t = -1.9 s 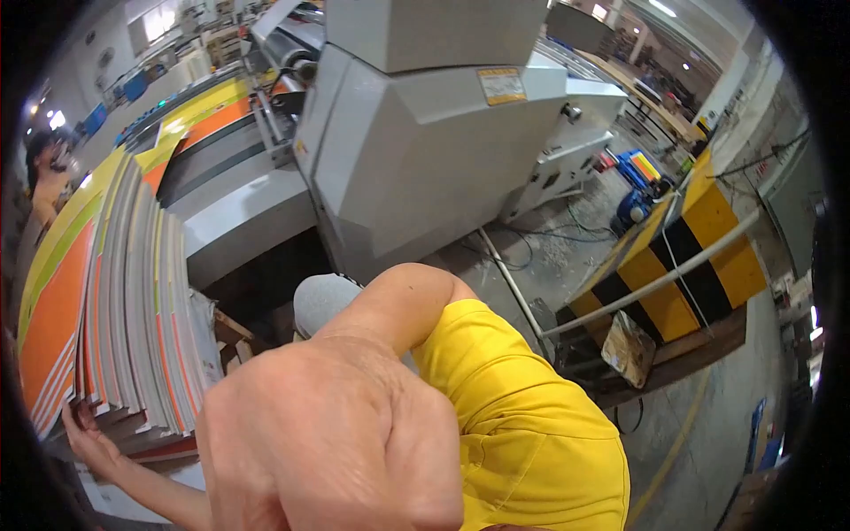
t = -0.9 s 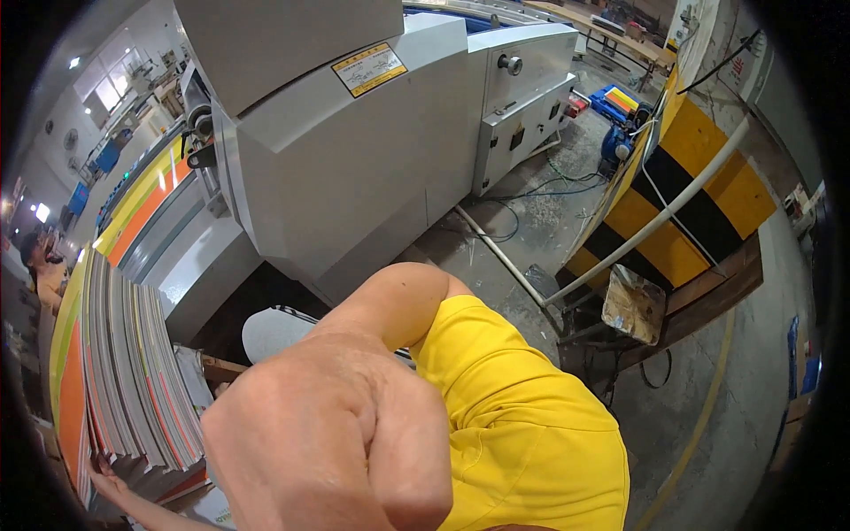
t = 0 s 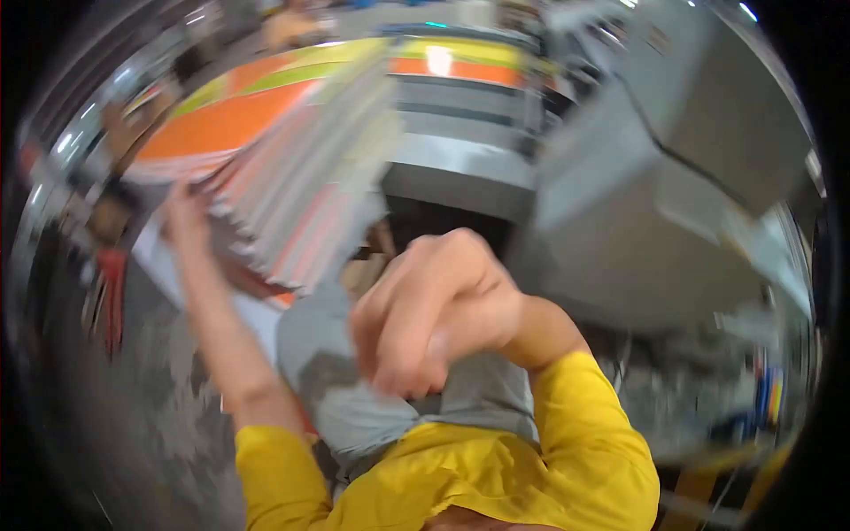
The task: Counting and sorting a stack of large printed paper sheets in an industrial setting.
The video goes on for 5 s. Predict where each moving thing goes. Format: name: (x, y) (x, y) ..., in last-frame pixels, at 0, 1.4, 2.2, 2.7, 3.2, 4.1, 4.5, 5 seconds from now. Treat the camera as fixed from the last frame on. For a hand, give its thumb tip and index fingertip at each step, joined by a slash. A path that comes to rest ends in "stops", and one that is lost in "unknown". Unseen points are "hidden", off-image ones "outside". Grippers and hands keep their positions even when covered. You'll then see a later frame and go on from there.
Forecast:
bunch of orange and yellow printed sheets: (246, 109) (195, 126) (205, 119) (193, 128) (194, 131) (189, 121) stops
left hand: (202, 179)/(207, 174) (222, 170)/(236, 169) (221, 177)/(225, 169) (206, 185)/(203, 180) (227, 172)/(229, 165) (231, 164)/(249, 173) (242, 170)/(252, 182) (240, 166)/(242, 161)
right hand: (430, 342)/(404, 373) (247, 160)/(246, 155) (244, 174)/(236, 159) (240, 157)/(249, 154) (242, 144)/(254, 150) (245, 111)/(246, 110) (243, 126)/(249, 125) (244, 80)/(248, 101)

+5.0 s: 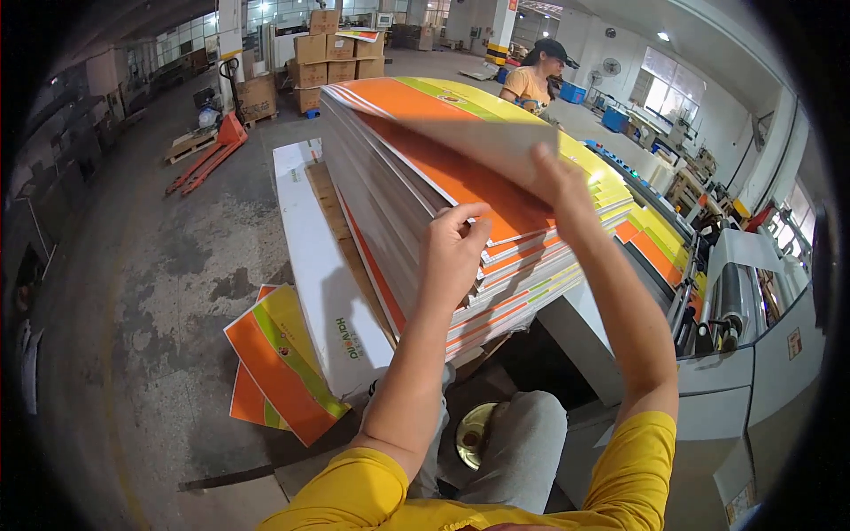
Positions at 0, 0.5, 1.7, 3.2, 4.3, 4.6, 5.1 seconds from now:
bunch of orange and yellow printed sheets: (458, 122) (472, 138) (462, 136) (464, 138) (469, 130) (471, 134) (471, 128)
left hand: (487, 217)/(485, 209) (470, 211)/(469, 197) (472, 208)/(434, 185) (474, 203)/(481, 213) (488, 219)/(486, 235) (484, 209)/(490, 215) (484, 223)/(484, 215)
right hand: (545, 147)/(522, 160) (517, 202)/(511, 189) (512, 201)/(502, 192) (492, 205)/(498, 214) (517, 186)/(514, 182) (509, 214)/(503, 200) (527, 168)/(518, 167)

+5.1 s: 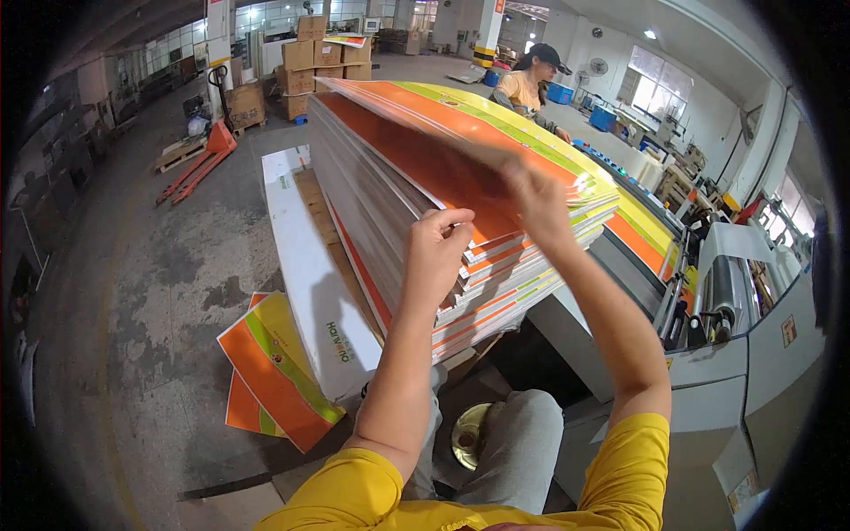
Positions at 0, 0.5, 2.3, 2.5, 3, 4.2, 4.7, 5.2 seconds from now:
bunch of orange and yellow printed sheets: (452, 130) (449, 142) (444, 138) (447, 139) (452, 129) (472, 133) (477, 136) (481, 140)
left hand: (467, 224)/(467, 217) (465, 223)/(466, 215) (448, 207)/(419, 198) (451, 209)/(424, 198) (461, 233)/(455, 221) (469, 225)/(465, 226) (469, 216)/(460, 213) (471, 204)/(462, 208)
right hand: (508, 168)/(500, 168) (495, 215)/(489, 202) (506, 209)/(490, 192) (515, 225)/(486, 205) (524, 136)/(504, 144) (503, 182)/(499, 191) (500, 192)/(496, 186) (501, 199)/(493, 177)

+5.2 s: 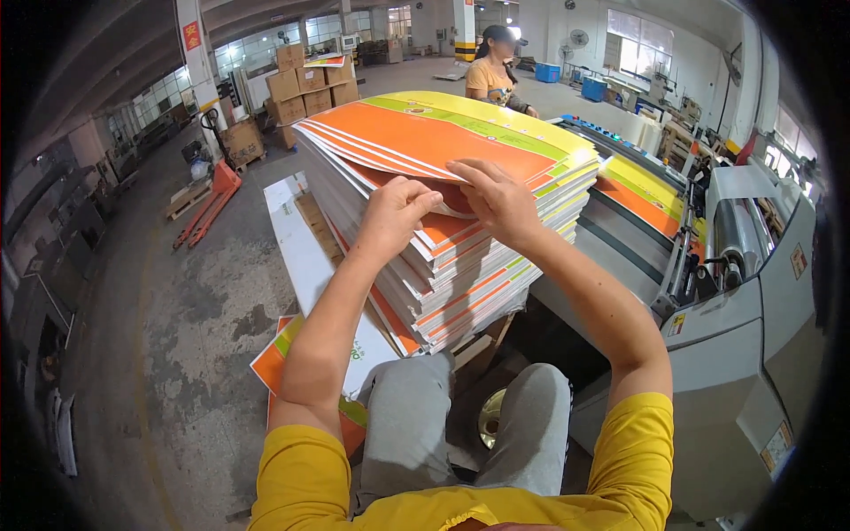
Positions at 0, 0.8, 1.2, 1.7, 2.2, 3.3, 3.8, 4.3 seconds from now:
bunch of orange and yellow printed sheets: (436, 137) (436, 143) (434, 143) (429, 144) (431, 145) (401, 140) (403, 122) (412, 142)
left hand: (438, 198)/(434, 203) (437, 195)/(434, 206) (435, 194)/(433, 204) (406, 193)/(411, 197) (413, 196)/(414, 202) (431, 201)/(440, 215) (439, 211)/(444, 227) (414, 196)/(435, 204)
right hand: (466, 187)/(454, 169) (442, 223)/(446, 211) (442, 221)/(443, 207) (443, 213)/(446, 198) (444, 212)/(443, 204) (462, 192)/(463, 172) (473, 120)/(469, 130) (451, 206)/(452, 191)

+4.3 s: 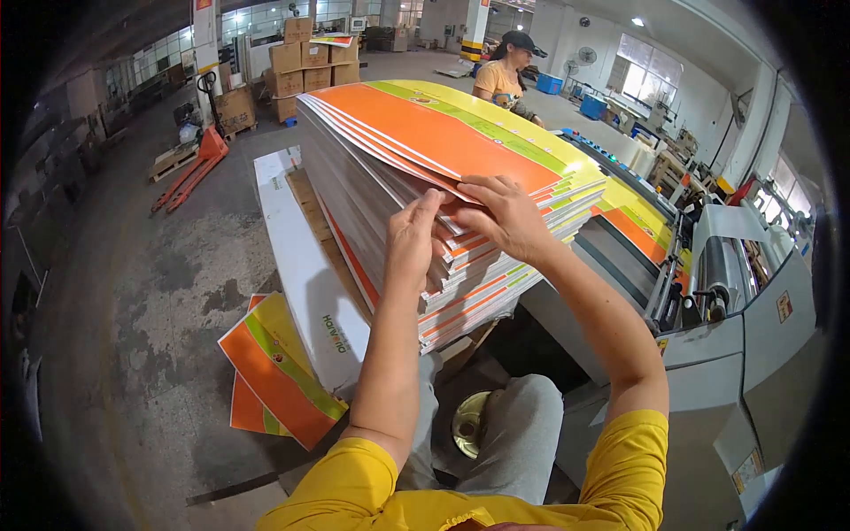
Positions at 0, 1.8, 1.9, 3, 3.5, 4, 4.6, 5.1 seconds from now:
left hand: (434, 189)/(450, 199) (351, 193)/(431, 204) (351, 192)/(431, 203) (353, 191)/(426, 200) (354, 189)/(436, 201) (356, 192)/(432, 200) (407, 197)/(431, 194) (437, 211)/(413, 186)
right hand: (468, 204)/(468, 189) (394, 245)/(380, 209) (394, 245)/(380, 208) (396, 231)/(379, 208) (392, 240)/(375, 224) (396, 234)/(381, 219) (469, 230)/(466, 212) (477, 201)/(481, 199)

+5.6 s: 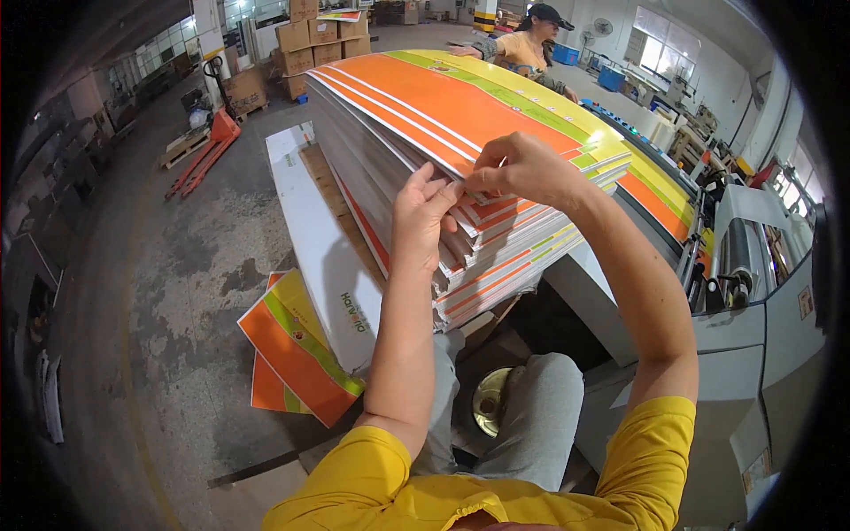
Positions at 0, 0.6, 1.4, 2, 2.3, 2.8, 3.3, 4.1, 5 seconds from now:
bunch of orange and yellow printed sheets: (454, 109) (455, 89) (458, 91) (448, 112) (447, 108) (447, 109) (452, 108) (448, 106) (449, 102)
left hand: (456, 180)/(429, 164) (460, 170)/(424, 161) (472, 186)/(468, 169) (431, 175)/(424, 168) (453, 177)/(435, 164) (457, 171)/(466, 175) (462, 177)/(465, 177) stops
right hand: (468, 179)/(484, 175) (526, 94)/(503, 105) (534, 89)/(513, 103) (468, 189)/(483, 179) (472, 180)/(485, 184) (478, 158)/(490, 172) (487, 158)/(486, 168) (494, 157)/(493, 156) (504, 129)/(497, 130)

